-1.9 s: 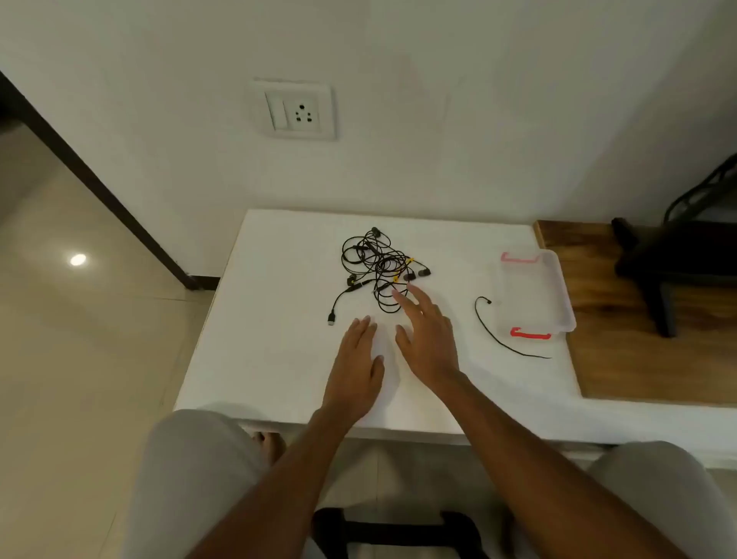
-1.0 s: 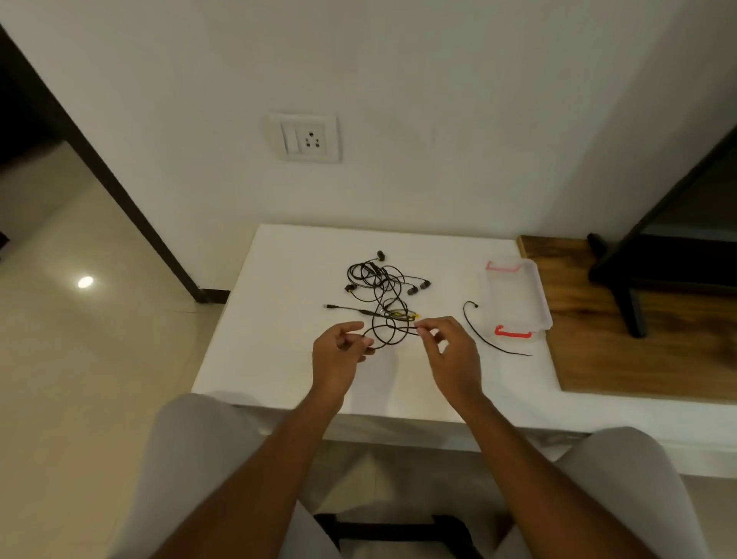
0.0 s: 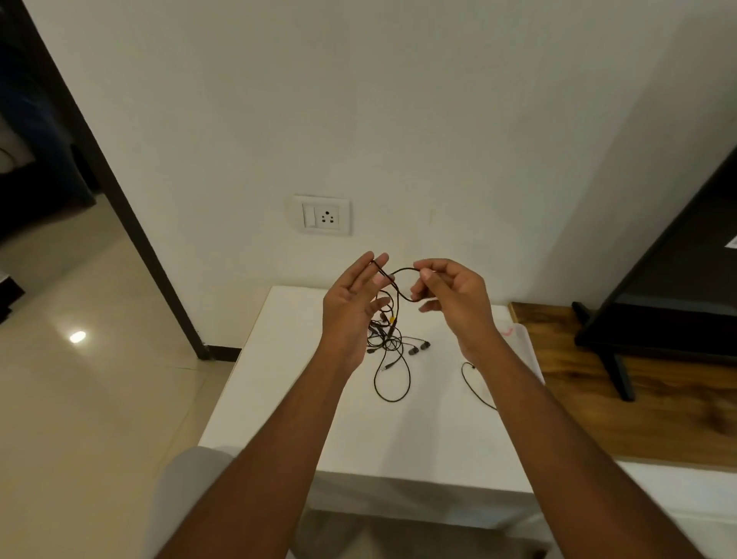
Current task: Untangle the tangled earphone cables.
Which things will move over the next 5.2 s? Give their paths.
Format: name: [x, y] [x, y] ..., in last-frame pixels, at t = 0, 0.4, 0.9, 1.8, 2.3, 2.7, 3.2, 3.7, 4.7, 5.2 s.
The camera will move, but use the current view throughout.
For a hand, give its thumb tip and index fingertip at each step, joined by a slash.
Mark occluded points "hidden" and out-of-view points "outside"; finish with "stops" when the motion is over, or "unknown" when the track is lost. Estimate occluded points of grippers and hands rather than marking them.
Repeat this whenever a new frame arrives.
black wired earphones with yellow tie: [389, 313] [408, 330] [397, 339] [411, 344] [393, 346] [396, 360] [400, 356] [399, 357] [374, 353] [350, 356]
left hand: [382, 277]/[374, 255] [395, 276]/[391, 252] [402, 281]/[398, 260] [396, 341]/[403, 343] [392, 352]/[387, 328] [392, 350]/[396, 354] [392, 336]/[395, 332] [389, 328]/[393, 326] [361, 305]/[366, 301] [344, 300]/[349, 297]
right hand: [427, 272]/[416, 266] [446, 284]/[435, 277] [403, 324]/[396, 318] [441, 280]/[433, 274] [425, 286]/[401, 291] [434, 263]/[423, 267] [415, 355]/[410, 358] [407, 356]/[404, 351] [361, 372]/[371, 368] [362, 380]/[366, 359]

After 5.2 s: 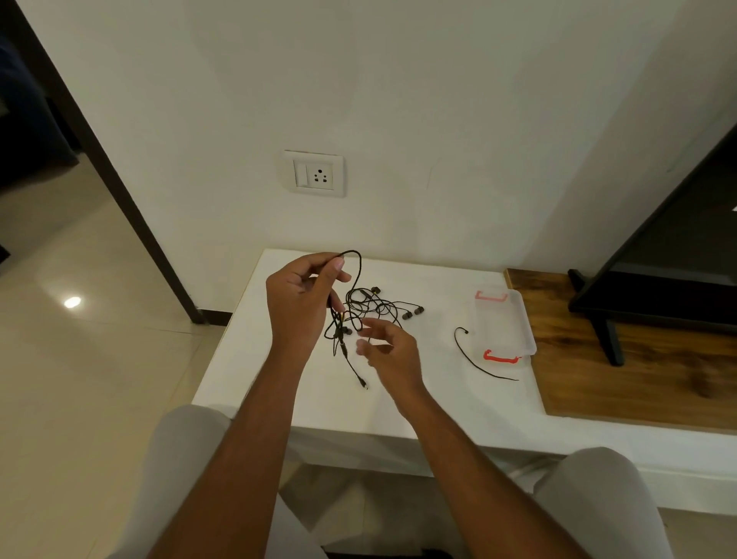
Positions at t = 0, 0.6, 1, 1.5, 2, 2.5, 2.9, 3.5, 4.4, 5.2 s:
black wired earphones with yellow tie: [342, 318] [332, 329] [350, 347] [355, 377] [353, 344] [356, 323] [413, 308] [377, 328] stops
left hand: [336, 261]/[342, 257] [320, 287]/[325, 293] [349, 350]/[353, 356] [365, 359]/[369, 366] [346, 305]/[352, 309] [359, 318]/[359, 315] [376, 338]/[381, 327] [370, 327]/[376, 332] [355, 311]/[360, 309] [361, 316]/[370, 308]
right hand: [355, 343]/[359, 322] [404, 311]/[393, 311] [435, 294]/[412, 288] [443, 303]/[427, 292] [392, 352]/[386, 355] [459, 194]/[446, 196] [466, 190]/[456, 192] [459, 197]/[447, 201] [412, 297]/[402, 300] [384, 315]/[383, 306]

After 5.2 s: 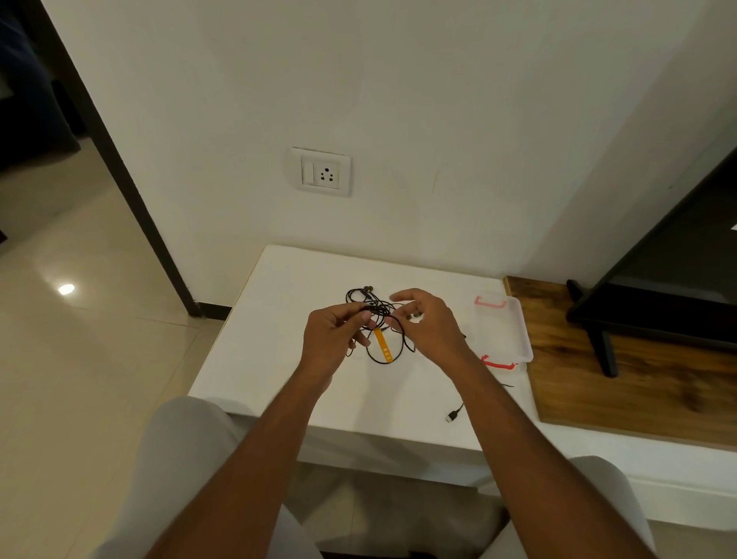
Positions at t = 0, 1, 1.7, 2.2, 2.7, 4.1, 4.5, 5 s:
black wired earphones with yellow tie: [378, 323] [370, 322] [359, 317] [360, 320] [364, 324] [363, 332] [371, 323] [353, 310]
left hand: [363, 315]/[372, 307] [361, 308]/[365, 314] [345, 296]/[350, 299] [351, 302]/[356, 304] [354, 302]/[361, 302] [367, 302]/[372, 295] [362, 301]/[367, 294] [342, 294]/[348, 289]
right hand: [386, 315]/[385, 306] [399, 315]/[388, 306] [422, 291]/[414, 305] [445, 311]/[449, 307] [394, 315]/[390, 311] [359, 340]/[357, 333] [379, 327]/[378, 323] [463, 318]/[461, 319]

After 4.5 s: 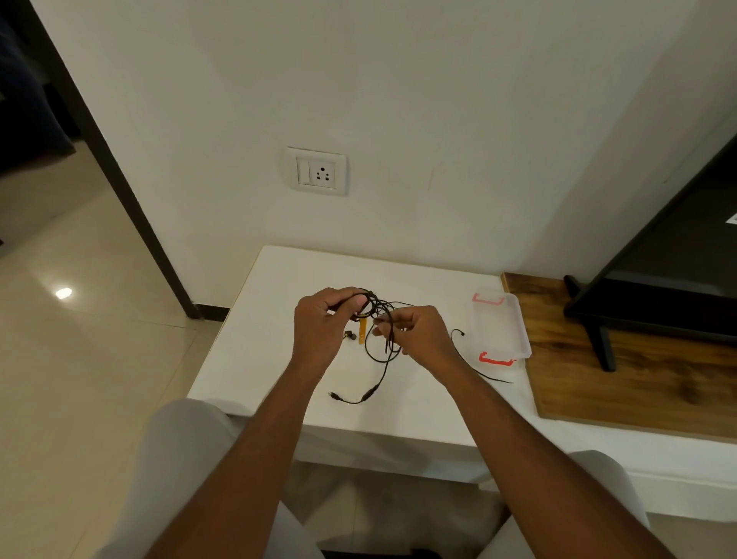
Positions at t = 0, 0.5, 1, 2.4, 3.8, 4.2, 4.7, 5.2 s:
black wired earphones with yellow tie: [368, 322] [351, 309] [351, 326] [361, 329] [344, 325] [359, 333] [362, 340] [342, 325]
left hand: [360, 299]/[365, 293] [339, 293]/[345, 288] [345, 298]/[353, 297] [353, 307]/[356, 312] [329, 310]/[331, 312] [350, 313]/[354, 317] [356, 316]/[360, 318] [331, 303]/[336, 305]
right hand: [377, 325]/[376, 321] [460, 315]/[459, 316] [413, 312]/[410, 301] [390, 321]/[372, 317] [419, 350]/[406, 352] [368, 339]/[373, 334] [378, 366]/[369, 359] [444, 364]/[441, 358]

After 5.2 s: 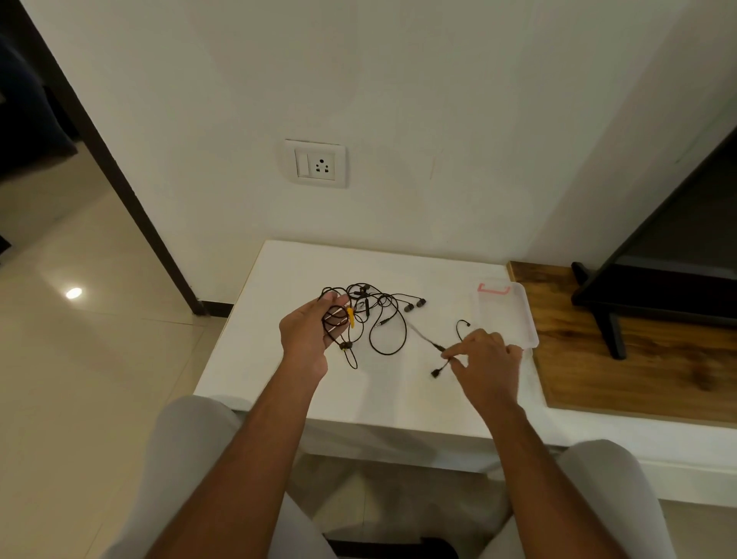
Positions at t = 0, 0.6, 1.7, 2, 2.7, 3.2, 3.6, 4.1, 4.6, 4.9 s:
black wired earphones with yellow tie: [346, 319] [346, 326] [383, 347] [379, 350] [385, 346] [367, 342] [350, 337] [331, 343] [362, 333] [375, 344]
left hand: [333, 298]/[339, 299] [340, 300]/[352, 300] [391, 323]/[403, 325] [382, 321]/[389, 326] [404, 325]/[414, 327] [360, 293]/[367, 295] [333, 287]/[339, 286] [308, 289]/[315, 288] [356, 297]/[369, 302] [370, 304]/[383, 307]
right hand: [449, 356]/[446, 350] [380, 342]/[375, 305] [422, 315]/[411, 322] [430, 311]/[430, 305] [413, 323]/[412, 326] [419, 382]/[389, 363] [452, 330]/[439, 324] [479, 270]/[476, 272] [460, 259]/[460, 251] [398, 327]/[395, 334]

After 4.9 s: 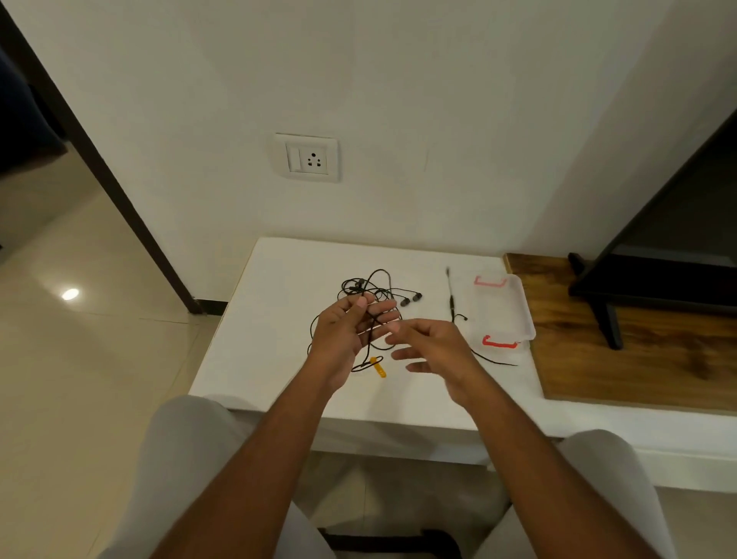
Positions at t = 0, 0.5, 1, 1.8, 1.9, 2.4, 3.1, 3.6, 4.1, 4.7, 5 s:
black wired earphones with yellow tie: [370, 340] [383, 340] [380, 351] [319, 336] [312, 338] [306, 338] [322, 348] [366, 337] [374, 304] [384, 309] [384, 323]
left hand: [364, 299]/[377, 302] [384, 312]/[391, 308] [388, 324]/[392, 324] [267, 299]/[270, 298] [254, 303]/[257, 304] [243, 301]/[244, 303] [327, 306]/[331, 306] [377, 315]/[382, 318] [371, 325]/[379, 319] [373, 302]/[382, 290] [380, 308]/[388, 300]
right hand: [392, 323]/[389, 329] [399, 327]/[392, 330] [410, 337]/[409, 339] [524, 348]/[520, 337] [529, 340]/[525, 329] [517, 313]/[519, 306] [448, 294]/[437, 293] [392, 312]/[392, 291] [428, 198]/[433, 182] [461, 236]/[475, 225] [399, 295]/[398, 302]

